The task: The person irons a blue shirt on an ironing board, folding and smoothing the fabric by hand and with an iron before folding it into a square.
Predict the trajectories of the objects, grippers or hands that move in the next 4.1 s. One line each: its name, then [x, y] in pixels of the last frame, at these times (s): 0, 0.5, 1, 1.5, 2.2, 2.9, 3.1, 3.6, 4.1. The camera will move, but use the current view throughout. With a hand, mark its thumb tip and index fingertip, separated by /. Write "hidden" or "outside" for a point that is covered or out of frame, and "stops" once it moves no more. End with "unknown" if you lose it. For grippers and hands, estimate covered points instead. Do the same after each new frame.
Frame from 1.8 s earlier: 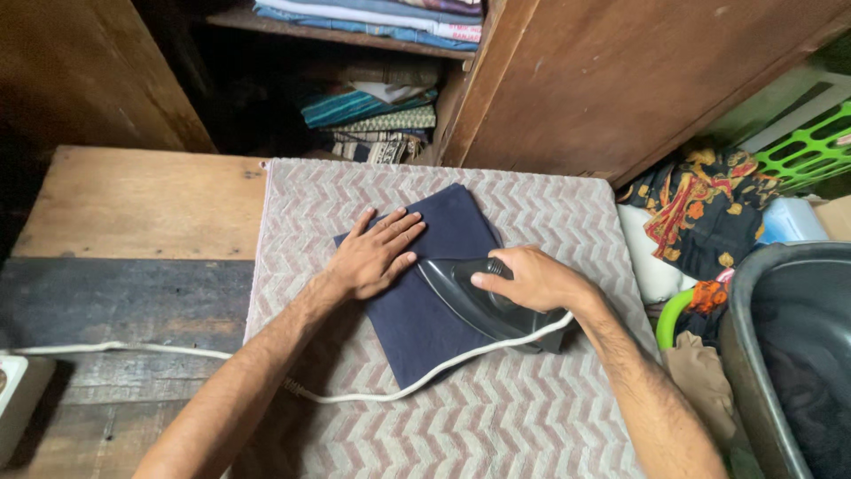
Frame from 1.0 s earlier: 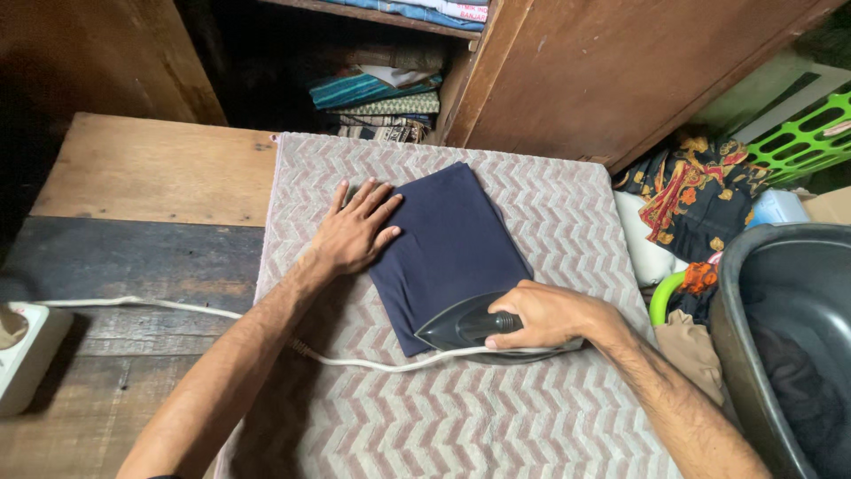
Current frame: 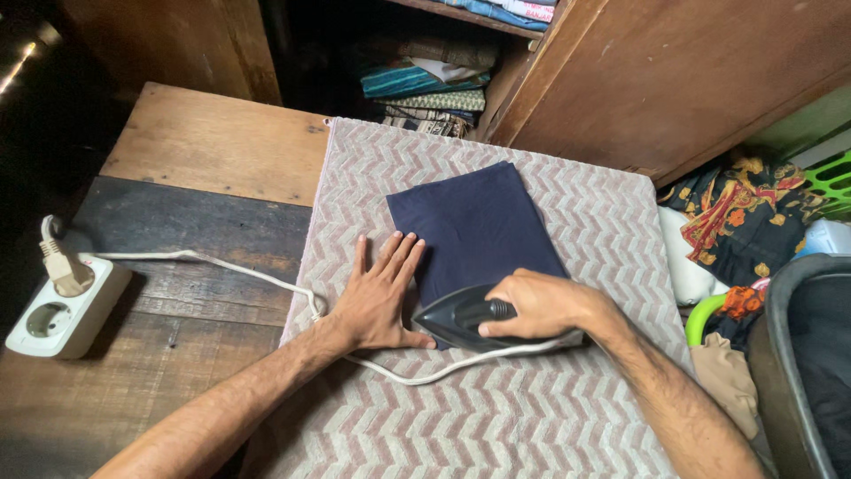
black corded clothes iron: [495, 319] [541, 332] [486, 273] [488, 260] [506, 226] [569, 234] [561, 236] [446, 247] [450, 283]
left hand: [434, 349]/[413, 241] [435, 348]/[435, 310] [432, 360]/[443, 345] [435, 310]/[433, 266] [433, 260]/[423, 188] [411, 230]/[414, 186] [396, 209]/[401, 190] [395, 199]/[394, 194] [395, 196]/[395, 193]
right hand: [485, 333]/[502, 325] [529, 333]/[544, 320] [468, 260]/[488, 251] [470, 236]/[492, 230] [494, 186]/[516, 193] [558, 188]/[578, 220] [550, 195]/[570, 207] [427, 218]/[453, 208] [430, 268]/[450, 261]

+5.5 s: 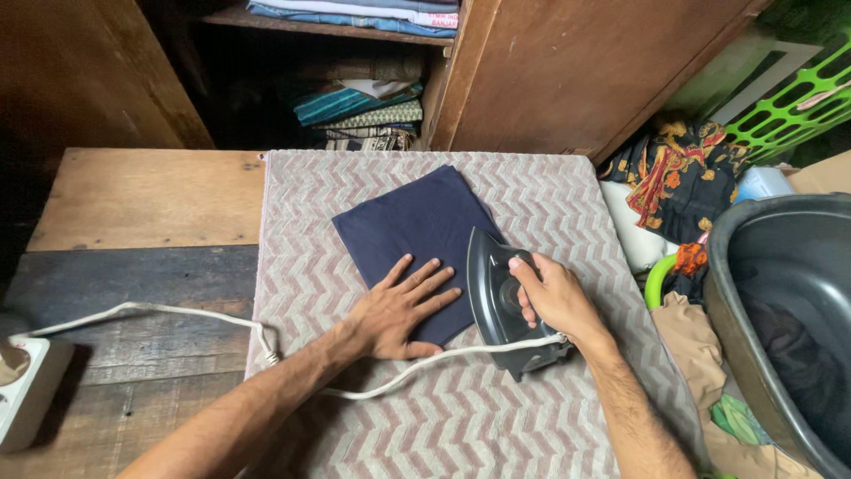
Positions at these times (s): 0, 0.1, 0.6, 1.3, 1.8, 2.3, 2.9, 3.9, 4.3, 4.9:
black corded clothes iron: [512, 303] [519, 303] [554, 293] [473, 215] [490, 223] [488, 203] [500, 198] [482, 202] [478, 226] [379, 239]
left hand: [440, 357]/[454, 289] [439, 358]/[458, 296] [439, 311]/[449, 290] [414, 227]/[404, 201] [451, 168]/[444, 165] [446, 158]/[445, 161] [407, 196]/[419, 183] [383, 207]/[400, 197] [362, 208]/[380, 196] [305, 215]/[322, 201]
right hand: [514, 265]/[512, 279] [521, 265]/[522, 278] [542, 254]/[550, 269] [459, 179]/[469, 194] [483, 186]/[498, 198] [477, 158]/[493, 180] [491, 149]/[511, 167] [472, 158]/[492, 176] [466, 189]/[485, 208] [349, 204]/[382, 221]

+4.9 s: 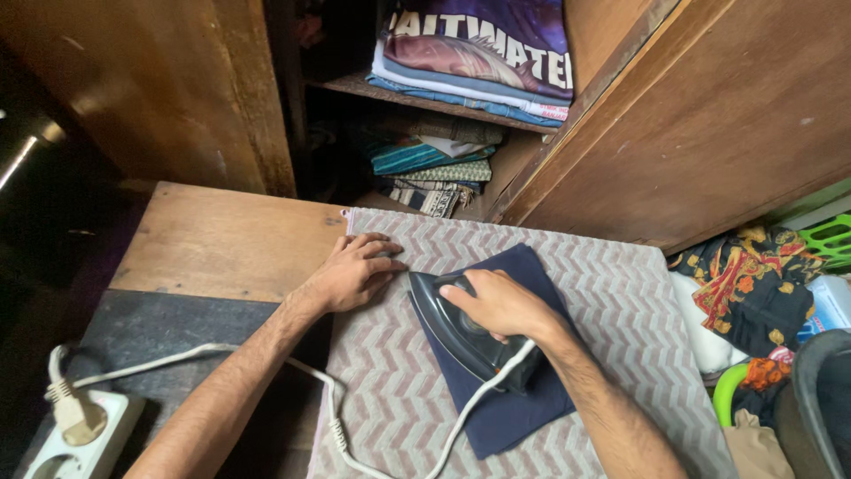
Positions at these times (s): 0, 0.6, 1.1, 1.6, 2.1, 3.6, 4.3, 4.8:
black corded clothes iron: [469, 327] [477, 399] [354, 296] [276, 194] [271, 186] [292, 240] stops
folded navy blue shirt: [503, 351] [503, 351] [503, 351] [503, 351] [503, 351] [504, 348] [494, 330] [507, 330]
left hand: [385, 281]/[403, 268] [368, 305]/[377, 292] [309, 311]/[310, 306] [259, 290]/[254, 270] [289, 302]/[246, 264] [447, 310]/[442, 286] [567, 416]/[554, 351] [522, 404]/[531, 348]
right hand: [444, 288]/[472, 306] [454, 354]/[480, 354] [392, 271]/[376, 261] [267, 235]/[271, 201] [254, 245]/[258, 222] [530, 298]/[546, 274] [564, 356]/[580, 360] [584, 350]/[566, 330]

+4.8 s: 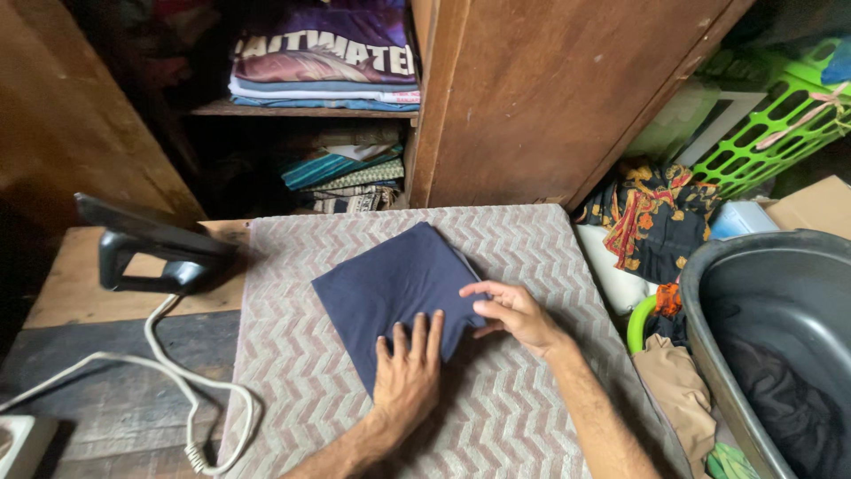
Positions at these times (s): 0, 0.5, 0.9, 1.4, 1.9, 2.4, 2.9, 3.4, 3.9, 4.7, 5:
folded navy blue shirt: [402, 303] [402, 286] [446, 338] [427, 331] [418, 312] [422, 313] [419, 314] [419, 314] [400, 291] [401, 301] [401, 301]
left hand: [434, 372]/[433, 318] [380, 315]/[379, 298] [411, 310]/[423, 306] [370, 292]/[368, 290] [366, 269]/[352, 270] [362, 265]/[348, 268] [366, 274]/[346, 263] [367, 261]/[353, 268] [327, 289]/[311, 297] [401, 331]/[400, 284] [404, 336]/[402, 289]
right hand: [475, 308]/[461, 294] [477, 272]/[461, 251] [498, 233]/[494, 220] [436, 247]/[446, 233] [426, 234]/[434, 223] [451, 235]/[457, 239] [495, 298]/[518, 296] [489, 305]/[495, 303] [467, 235]/[484, 219] [457, 287]/[474, 279] [456, 297]/[481, 283]

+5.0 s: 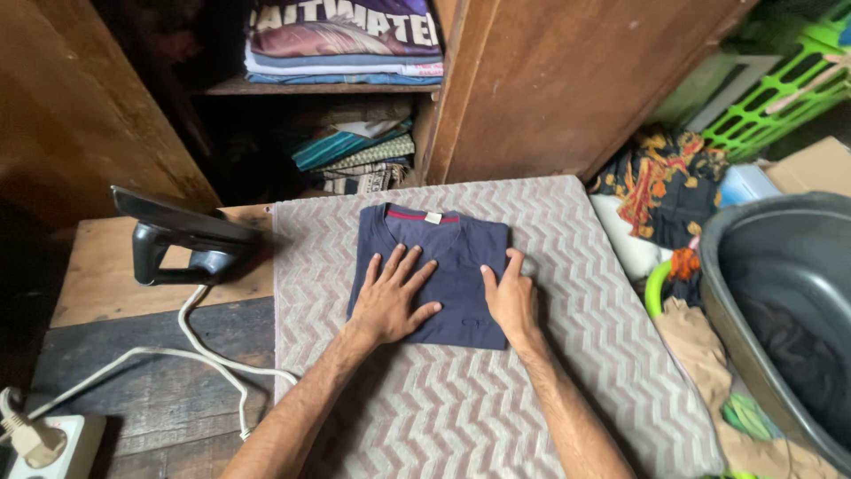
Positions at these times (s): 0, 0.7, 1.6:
left hand: [439, 308]/[432, 262] [318, 330]/[316, 315] [197, 316]/[169, 299]
right hand: [485, 267]/[508, 252] [389, 296]/[388, 282] [172, 278]/[174, 262]

